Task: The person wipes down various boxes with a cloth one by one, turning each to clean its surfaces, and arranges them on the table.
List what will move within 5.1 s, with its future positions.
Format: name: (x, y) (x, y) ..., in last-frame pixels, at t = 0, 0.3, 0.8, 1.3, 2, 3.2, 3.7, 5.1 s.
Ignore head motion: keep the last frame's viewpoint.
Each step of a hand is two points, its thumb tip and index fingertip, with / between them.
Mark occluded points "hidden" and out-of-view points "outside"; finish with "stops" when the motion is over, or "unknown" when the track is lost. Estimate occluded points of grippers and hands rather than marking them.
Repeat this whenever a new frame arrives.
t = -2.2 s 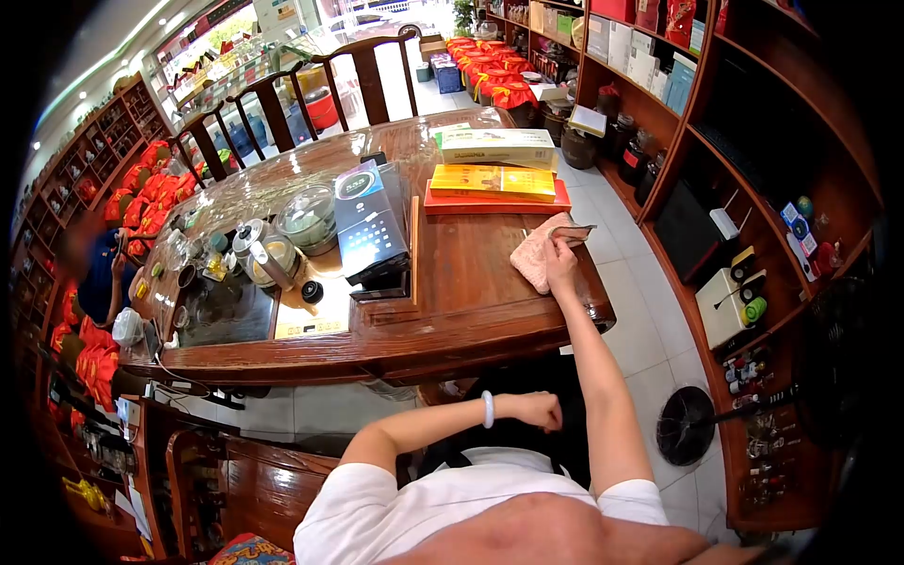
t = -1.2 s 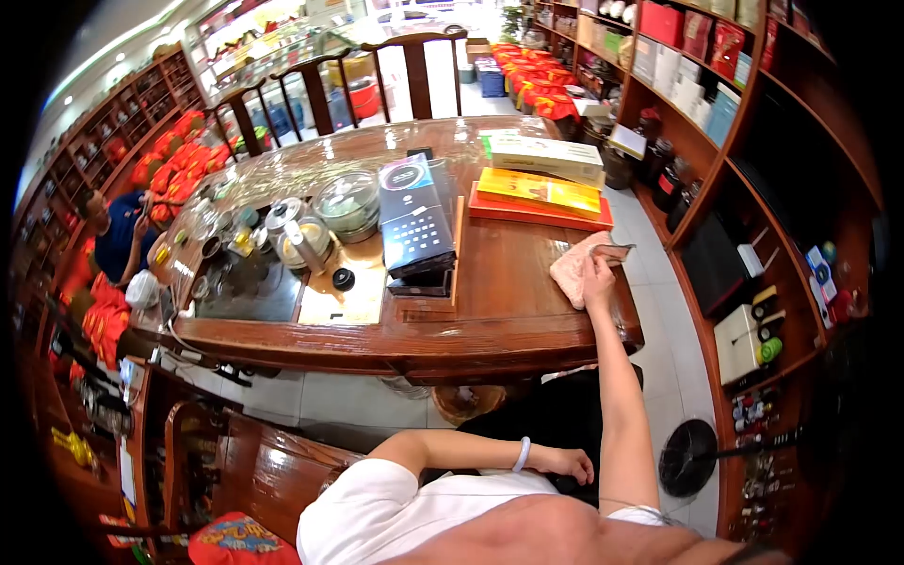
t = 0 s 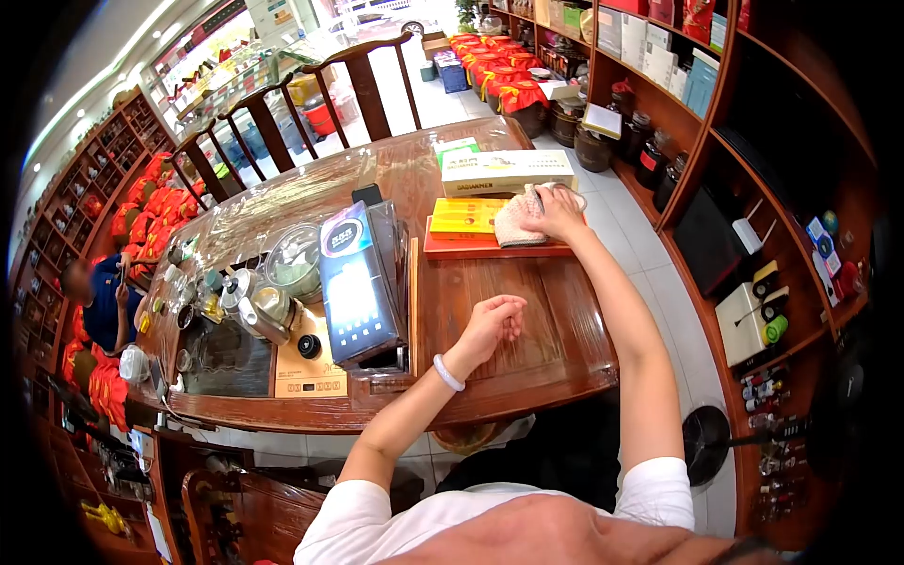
pink cleaning cloth: (524, 218) (520, 223) (511, 286) (535, 206) (544, 203) (540, 233) (502, 295) (570, 263)
yellow carton: (483, 218) (481, 218) (487, 271) (520, 278) (529, 284) (511, 274) (464, 247) (535, 288)
left hand: (517, 302)/(524, 304) (509, 304)/(517, 305) (477, 283)/(476, 274) (511, 306)/(496, 277) (512, 307)/(505, 279) (499, 294)/(491, 270) (458, 274)/(448, 259) (511, 304)/(503, 285)
right hand: (522, 224)/(537, 188) (526, 251)/(537, 197) (511, 298)/(521, 280) (525, 223)/(539, 206) (538, 218)/(552, 199) (537, 252)/(541, 245) (488, 337)/(505, 278) (571, 265)/(556, 251)

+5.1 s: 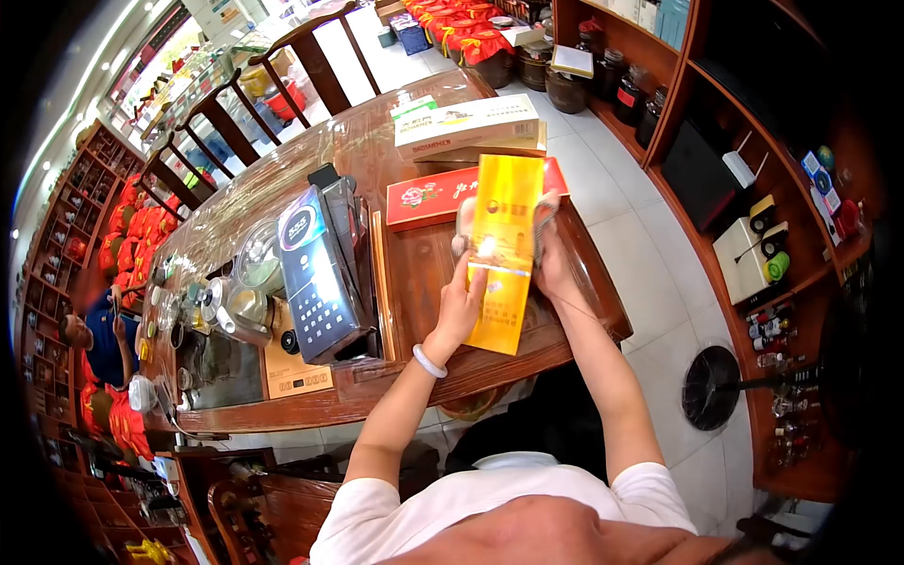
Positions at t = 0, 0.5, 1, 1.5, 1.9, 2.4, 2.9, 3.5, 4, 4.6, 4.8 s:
pink cleaning cloth: (544, 216) (525, 225) (528, 222) (505, 232) (508, 216) (506, 228) (513, 223) (525, 215) (525, 229) (508, 163) (526, 141)
yellow carton: (503, 251) (491, 261) (487, 265) (469, 251) (467, 250) (415, 238) stops
white printed carton: (466, 126) (466, 126) (466, 126) (466, 126) (466, 126) (466, 126) (466, 121) (465, 114) (458, 224) (496, 251) (495, 237)
left hand: (483, 271)/(473, 249) (476, 267)/(467, 249) (469, 264)/(465, 245) (442, 255)/(437, 239) (441, 261)/(430, 246) (474, 188)/(457, 171) (480, 111)/(478, 139) (470, 110)/(458, 123) (432, 232)/(442, 219) (477, 269)/(466, 232) (440, 255)/(503, 248)
right hand: (544, 218)/(527, 204) (520, 230)/(516, 225) (525, 224)/(524, 222) (504, 241)/(508, 231) (507, 234)/(517, 214) (512, 237)/(513, 218) (517, 234)/(525, 209) (541, 222)/(542, 212) (523, 230)/(514, 222) (501, 154)/(501, 145) (515, 135)/(514, 126)

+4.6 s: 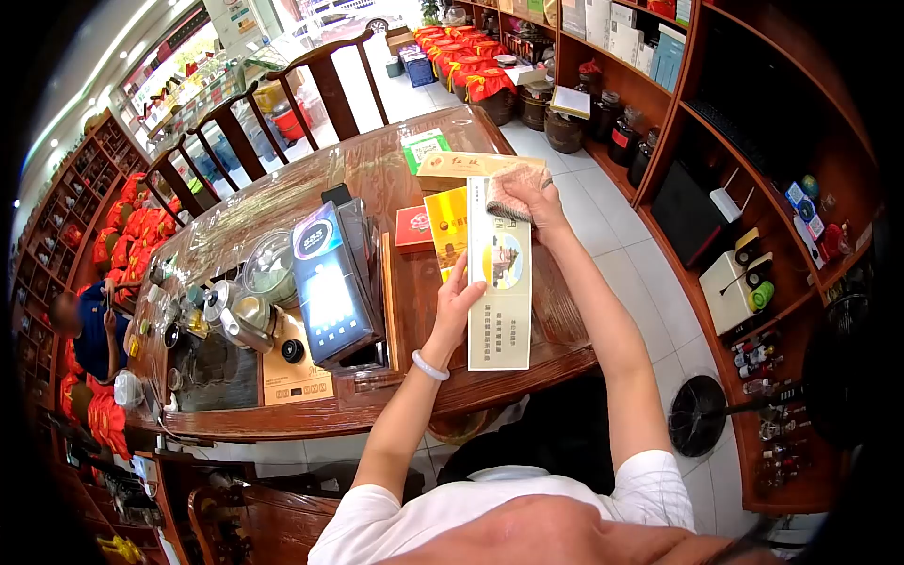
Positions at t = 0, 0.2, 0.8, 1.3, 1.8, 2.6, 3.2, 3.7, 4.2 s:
pink cleaning cloth: (514, 194) (531, 175) (479, 287) (510, 198) (531, 254) (494, 307) (529, 281) (541, 257) (538, 241)
white printed carton: (500, 271) (501, 257) (458, 241) (512, 281) (484, 254) (440, 248) (474, 246) (512, 260) (508, 266)
left hand: (482, 286)/(472, 253) (451, 270)/(506, 269) (429, 265)/(472, 256) (486, 308)/(504, 292) (455, 290)/(487, 285) (429, 272)/(446, 256) (467, 284)/(470, 259) (488, 285)/(487, 267) (483, 285)/(492, 278)
right hand: (508, 185)/(509, 178) (522, 169)/(521, 161) (440, 360)/(455, 308) (496, 175)/(509, 158) (531, 225)/(509, 227) (482, 323)/(501, 292) (520, 276)/(522, 256) (530, 251)/(549, 223) (525, 233)/(546, 206)

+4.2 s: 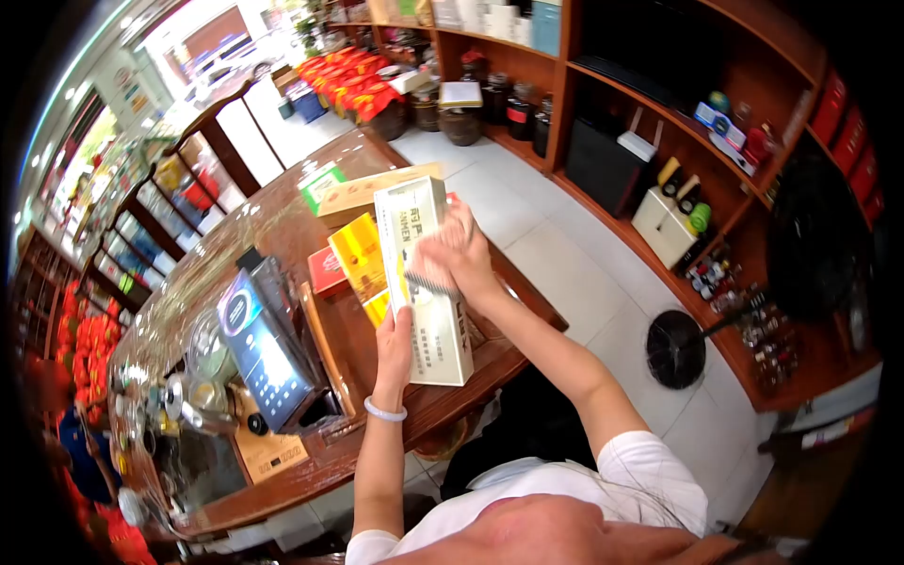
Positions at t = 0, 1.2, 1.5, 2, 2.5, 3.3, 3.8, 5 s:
pink cleaning cloth: (442, 250) (427, 250) (426, 244) (436, 296) (429, 241) (447, 271) (469, 263) (454, 257)
yellow carton: (364, 268) (364, 268) (364, 268) (364, 268) (364, 268) (364, 268) (364, 268) (374, 290)
white printed carton: (422, 282) (413, 284) (414, 285) (402, 281) (414, 285) (405, 282) (430, 288) (425, 280)
left hand: (404, 308)/(412, 298) (394, 308)/(398, 296) (396, 307)/(400, 296) (387, 305)/(392, 295) (399, 306)/(400, 294) (396, 307)/(392, 292) (418, 311)/(407, 291) (380, 308)/(366, 297)
right hand: (425, 246)/(440, 212) (416, 247)/(429, 221) (413, 239)/(433, 209) (421, 298)/(443, 255) (417, 230)/(427, 215) (444, 266)/(440, 261) (465, 246)/(452, 241) (439, 275)/(438, 251)

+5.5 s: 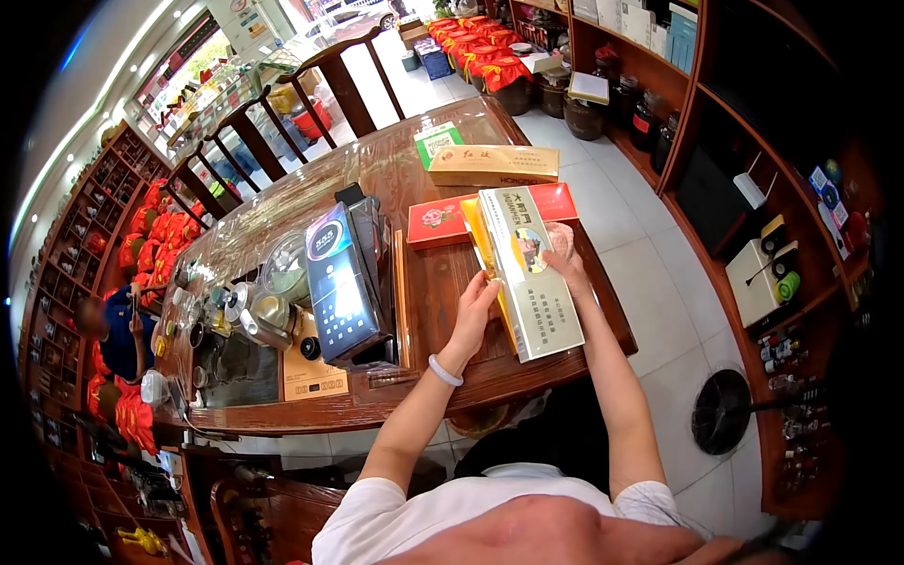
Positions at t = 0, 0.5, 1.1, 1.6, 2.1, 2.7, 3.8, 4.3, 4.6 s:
pink cleaning cloth: (559, 242) (559, 257) (524, 262) (522, 202) (490, 198) (444, 97) (434, 281) (426, 197) (475, 133)
yellow carton: (484, 256) (481, 273) (472, 371) stops
white printed carton: (530, 273) (511, 286) (497, 319) (491, 290) (468, 294) (481, 304) stops
red carton with flower: (452, 219) (452, 219) (452, 219) (452, 219) (424, 220) (302, 152) (288, 231) (343, 263) (354, 272)
left hand: (497, 284)/(500, 272) (498, 293)/(496, 273) (504, 305)/(507, 295) (509, 302)/(512, 285) (506, 302)/(508, 284) (485, 280)/(472, 258) (405, 270)/(436, 252) (425, 282)/(457, 263) (445, 302)/(474, 273)
right hand: (543, 254)/(544, 235) (547, 251)/(551, 242) (513, 309)/(524, 273) (513, 211)/(518, 196) (481, 242)/(469, 189) (418, 141)/(445, 83) (423, 353)/(415, 296) (395, 253)/(394, 210) (438, 139)/(460, 107)

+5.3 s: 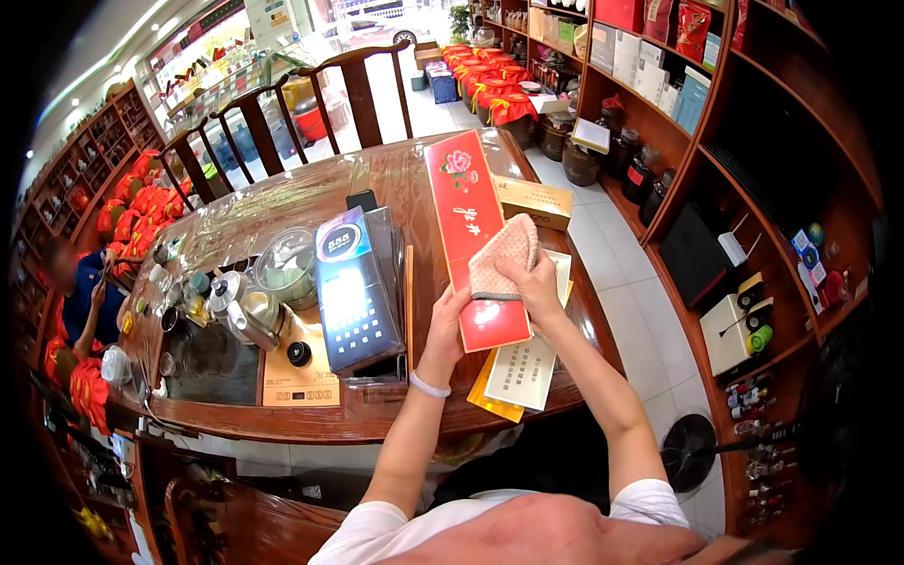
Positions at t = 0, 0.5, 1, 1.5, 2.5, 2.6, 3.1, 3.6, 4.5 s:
pink cleaning cloth: (503, 258) (471, 310) (460, 260) (484, 197) (523, 192) (524, 194) (485, 279) (524, 168) (495, 242)
red carton with flower: (475, 237) (451, 230) (464, 235) (469, 260) (500, 257) (506, 259) (453, 242) (508, 265) (484, 255)
left hand: (468, 286)/(475, 269) (445, 284)/(476, 272) (458, 293)/(493, 319) (454, 291)/(502, 304) (488, 310)/(506, 313) (479, 292)/(496, 293) (465, 290)/(452, 276) (499, 308)/(492, 281) (483, 300)/(476, 280)
right hand: (498, 261)/(505, 245) (464, 339)/(481, 288) (438, 299)/(462, 229) (476, 219)/(500, 175) (526, 186)/(528, 176) (523, 195)/(528, 178) (467, 332)/(472, 293) (484, 197)/(502, 163) (466, 292)/(484, 258)

